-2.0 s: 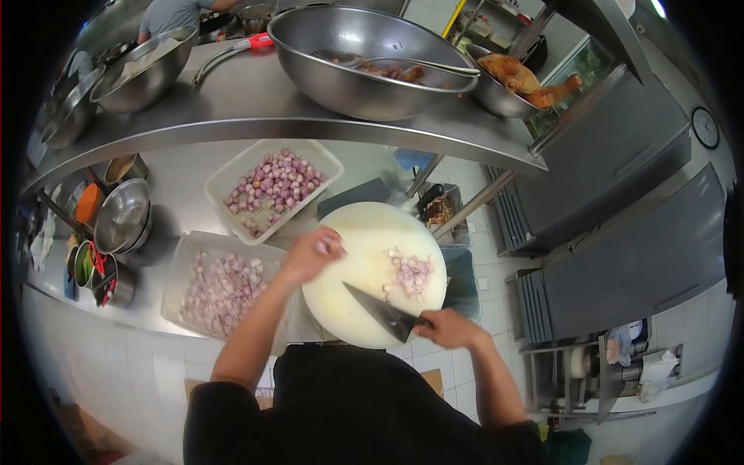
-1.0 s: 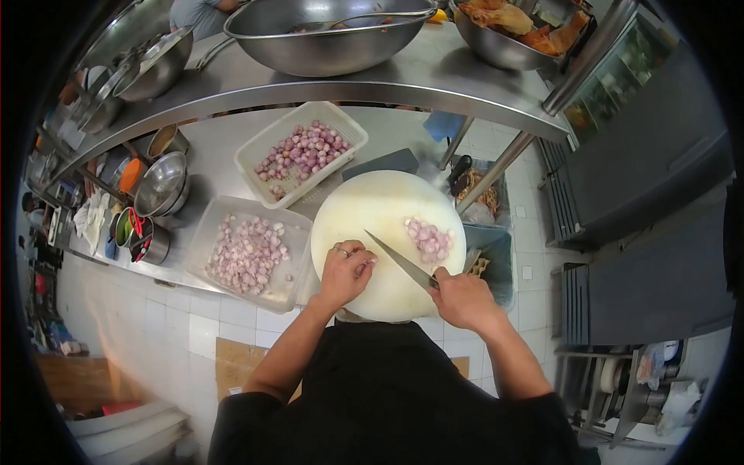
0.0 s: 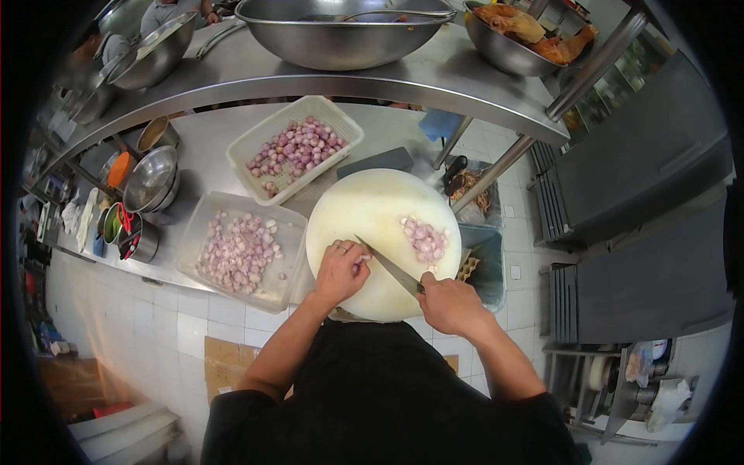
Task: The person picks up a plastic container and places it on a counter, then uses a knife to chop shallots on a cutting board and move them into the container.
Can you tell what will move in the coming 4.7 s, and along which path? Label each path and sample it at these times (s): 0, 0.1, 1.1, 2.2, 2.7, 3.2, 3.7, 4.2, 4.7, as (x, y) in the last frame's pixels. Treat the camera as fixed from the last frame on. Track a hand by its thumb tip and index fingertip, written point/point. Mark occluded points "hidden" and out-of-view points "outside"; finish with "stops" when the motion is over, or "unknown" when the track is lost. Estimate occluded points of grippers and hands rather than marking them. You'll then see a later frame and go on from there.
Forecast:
kitchen knife with black handle: (398, 272) (395, 274) (407, 280) (410, 286) (417, 285) (411, 279) (411, 282) (420, 279) (415, 288)
handful of peeled shallots: (362, 262) (363, 260) (375, 270) (374, 271) (374, 270) (379, 267) stops
left hand: (362, 263)/(366, 257) (363, 262)/(366, 257) (377, 268)/(379, 266) (375, 269)/(378, 266) (376, 268)/(378, 264) (385, 269)/(383, 267) stops
right hand: (418, 296)/(429, 290) (418, 297)/(429, 291) (434, 308)/(441, 301) (432, 310)/(442, 305) (440, 302)/(448, 298) (437, 308)/(443, 302) (440, 315)/(442, 307) (440, 308)/(449, 303) (437, 313)/(442, 309)

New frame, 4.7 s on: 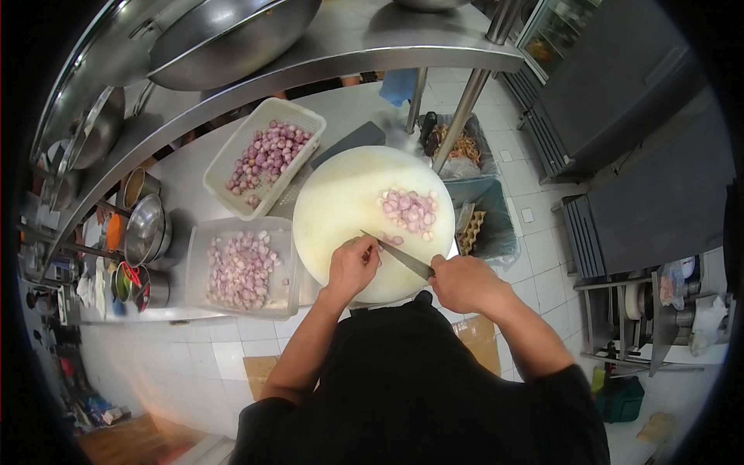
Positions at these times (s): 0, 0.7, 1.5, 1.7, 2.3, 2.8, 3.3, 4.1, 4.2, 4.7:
handful of peeled shallots: (372, 250) (371, 251) (373, 265) (375, 266) (368, 267) (369, 265) (371, 254) stops
left hand: (374, 249)/(374, 246) (375, 251)/(374, 247) (376, 265)/(375, 259) (378, 265)/(380, 257) (372, 263)/(374, 256) stops

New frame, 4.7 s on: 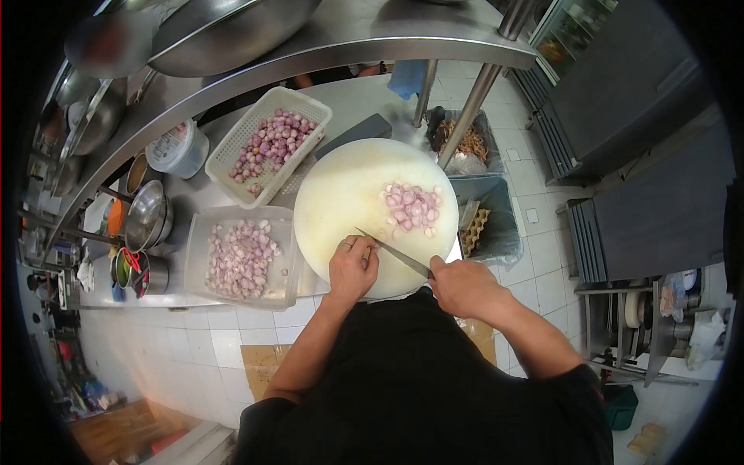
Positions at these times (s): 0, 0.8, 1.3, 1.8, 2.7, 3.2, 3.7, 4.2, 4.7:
kitchen knife with black handle: (405, 258) (415, 252) (412, 254) (409, 254) (415, 261) (421, 266) (405, 256) (412, 256) (419, 236)
right hand: (436, 282)/(447, 274) (443, 278)/(453, 271) (442, 278)/(451, 271) (437, 279)/(448, 273) (443, 285)/(452, 280) (448, 287)/(461, 281) (431, 273)/(442, 269) (436, 280)/(447, 272) (442, 268)/(452, 261)

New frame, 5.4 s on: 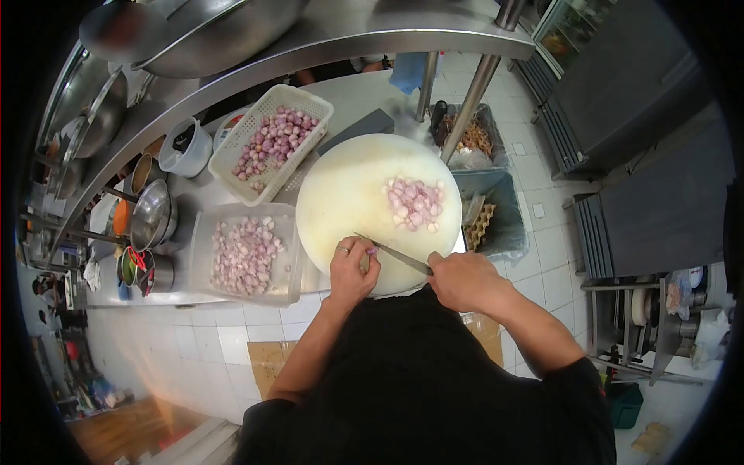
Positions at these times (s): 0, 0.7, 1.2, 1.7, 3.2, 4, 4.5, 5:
right hand: (431, 279)/(442, 271) (438, 271)/(448, 264) (433, 275)/(444, 267) (446, 279)/(445, 271) (441, 278)/(450, 272) (437, 286)/(447, 280) (427, 287)/(442, 284) (423, 288)/(439, 285)

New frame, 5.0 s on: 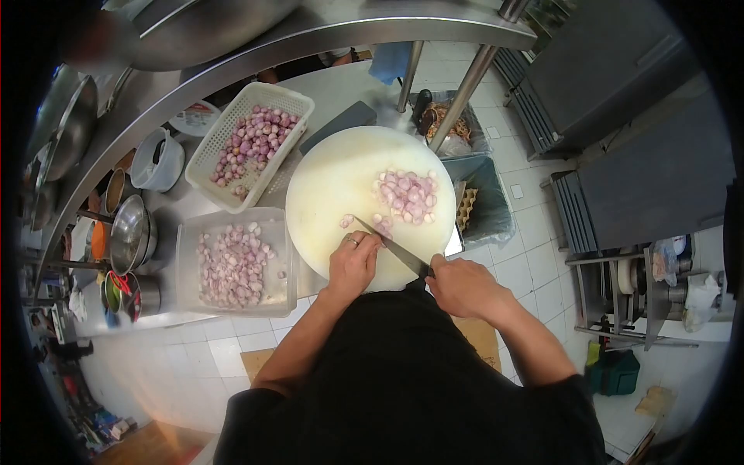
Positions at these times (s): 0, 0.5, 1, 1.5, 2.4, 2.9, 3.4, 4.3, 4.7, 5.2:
handful of peeled shallots: (380, 243) (379, 244) (365, 257) (364, 252) (372, 244) stops
left hand: (374, 246)/(377, 242) (374, 247)/(377, 243) (365, 262)/(363, 252) (362, 261)/(363, 254) (370, 248)/(372, 243) stops
right hand: (432, 281)/(446, 275) (433, 282)/(445, 276) (441, 285)/(451, 276) (444, 276)/(444, 270) (448, 263)/(453, 256) (452, 267)/(449, 259) (448, 267)/(449, 259) (441, 267)/(448, 261) (450, 274)/(448, 266) (435, 274)/(445, 267)

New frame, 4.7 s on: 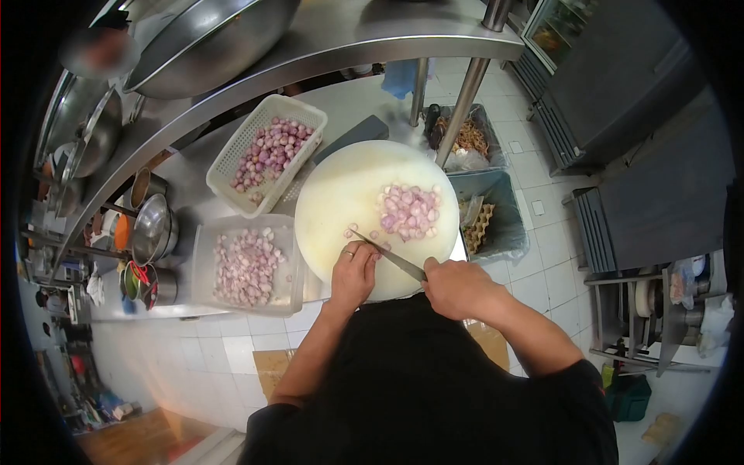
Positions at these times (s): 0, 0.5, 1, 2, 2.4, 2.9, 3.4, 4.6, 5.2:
kitchen knife with black handle: (399, 260) (397, 264) (400, 264) (398, 244) (388, 240) (393, 225) (395, 224) (389, 223) (397, 219)
handful of peeled shallots: hidden hidden hidden hidden hidden hidden (254, 175) (336, 206) (348, 225)
left hand: (373, 257)/(374, 253) (372, 257)/(374, 253) (372, 257)/(374, 255) (345, 247)/(342, 239) (270, 254)/(239, 236) (261, 181)/(245, 162) (281, 173)/(258, 161) (345, 216)/(340, 202) (368, 238)/(358, 222)
right hand: (441, 288)/(441, 280) (426, 287)/(438, 281) (429, 284)/(440, 280) (421, 270)/(436, 262) (412, 255)/(430, 254) (414, 251)/(431, 240) (414, 254)/(432, 246) (411, 250)/(426, 241) (425, 240)/(434, 232)

